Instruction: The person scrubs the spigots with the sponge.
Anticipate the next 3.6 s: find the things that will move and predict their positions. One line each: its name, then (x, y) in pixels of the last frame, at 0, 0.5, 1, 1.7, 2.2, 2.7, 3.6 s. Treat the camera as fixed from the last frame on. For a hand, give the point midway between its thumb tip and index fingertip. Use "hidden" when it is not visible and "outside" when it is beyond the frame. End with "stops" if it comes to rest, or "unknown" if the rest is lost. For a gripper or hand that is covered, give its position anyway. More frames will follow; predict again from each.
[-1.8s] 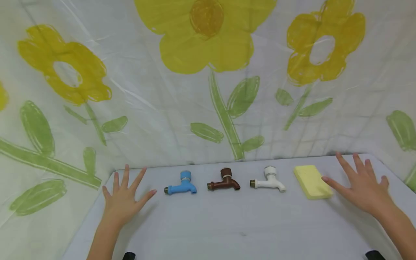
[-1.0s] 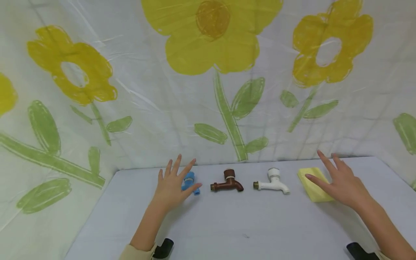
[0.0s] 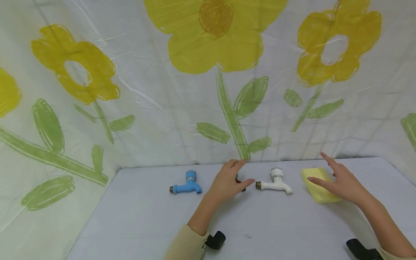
yellow sponge: (320, 185) (320, 185) (320, 185) (319, 184) (320, 182) (319, 183) (308, 184)
left hand: (248, 170) (260, 174) (262, 180) (263, 184) (264, 184) (265, 184) (266, 182)
right hand: (315, 165) (316, 170) (314, 176) (314, 176) (315, 174) (315, 175) (303, 179)

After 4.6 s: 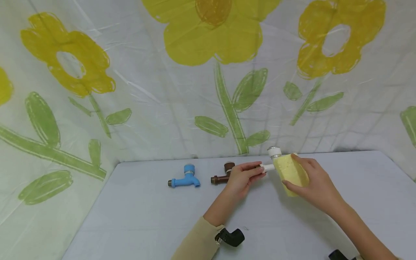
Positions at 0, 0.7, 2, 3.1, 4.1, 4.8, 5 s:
white spigot: (274, 157) (276, 154) (271, 164) (274, 174) (272, 179) (269, 179) (268, 178)
left hand: (260, 166) (261, 165) (265, 161) (270, 167) (271, 170) (274, 175) (272, 179)
right hand: (287, 169) (283, 171) (284, 166) (287, 166) (291, 162) stops

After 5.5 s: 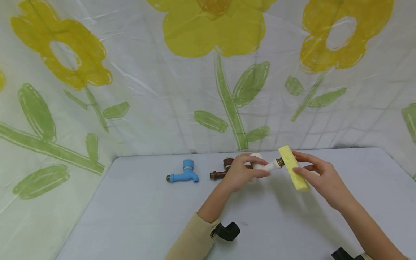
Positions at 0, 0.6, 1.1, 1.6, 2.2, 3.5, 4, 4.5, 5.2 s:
white spigot: (261, 167) (256, 165) (255, 164) (257, 166) (257, 168) (259, 158) (259, 159) (260, 164) (265, 161)
yellow sponge: (293, 168) (293, 168) (293, 167) (292, 166) (280, 171) (280, 176) (281, 177) (285, 171) (282, 165)
left hand: (266, 171) (258, 160) (257, 158) (255, 153) (257, 155) (258, 154) (260, 156) (257, 151) (257, 150)
right hand: (291, 160) (289, 163) (288, 164) (287, 164) (275, 172) (275, 175) (276, 178) (278, 168) (284, 164)

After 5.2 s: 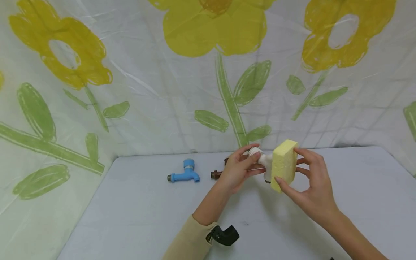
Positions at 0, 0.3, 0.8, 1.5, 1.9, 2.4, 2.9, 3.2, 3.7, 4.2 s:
white spigot: (266, 160) (265, 158) (261, 151) (263, 153) (258, 150) (253, 146) (249, 144) (249, 145) (258, 166) (262, 166)
yellow sponge: (284, 165) (281, 166) (275, 172) (279, 169) (277, 173) (277, 174) (277, 175) (279, 173) (278, 171) (283, 166)
left hand: (259, 149) (256, 147) (251, 145) (253, 145) (246, 142) (240, 138) (236, 137) (238, 138) (253, 147) (261, 153)
right hand: (286, 163) (283, 166) (273, 170) (278, 168) (273, 172) (275, 173) (275, 176) (279, 174) (278, 169) (283, 165)

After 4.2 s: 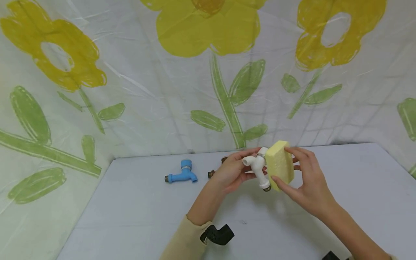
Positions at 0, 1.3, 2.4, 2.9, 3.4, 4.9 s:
white spigot: (259, 165) (266, 162) (266, 159) (267, 160) (265, 160) (259, 160)
yellow sponge: (279, 165) (289, 154) (294, 159) (296, 165) (293, 160) (291, 169)
left hand: (258, 152) (260, 161) (256, 157) (258, 157) (257, 156) (260, 161)
right hand: (278, 164) (291, 159) (294, 166) (295, 175) (293, 167) (284, 168)

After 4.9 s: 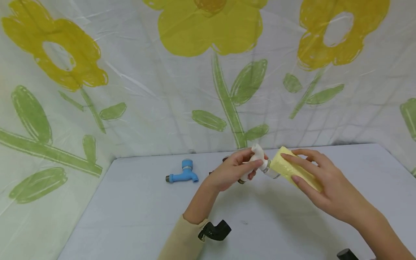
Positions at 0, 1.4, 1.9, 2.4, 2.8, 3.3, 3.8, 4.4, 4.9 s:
white spigot: (261, 160) (264, 167) (262, 163) (259, 154) (263, 154) (269, 159) (268, 159) (265, 156) (260, 155)
yellow sponge: (293, 169) hidden (302, 180) (300, 170) (291, 162) (302, 162) (299, 161) (305, 154) (308, 156)
left hand: (261, 161) (258, 165) (255, 162) (254, 155) (259, 155) (264, 158) (263, 158) (263, 154) (258, 147)

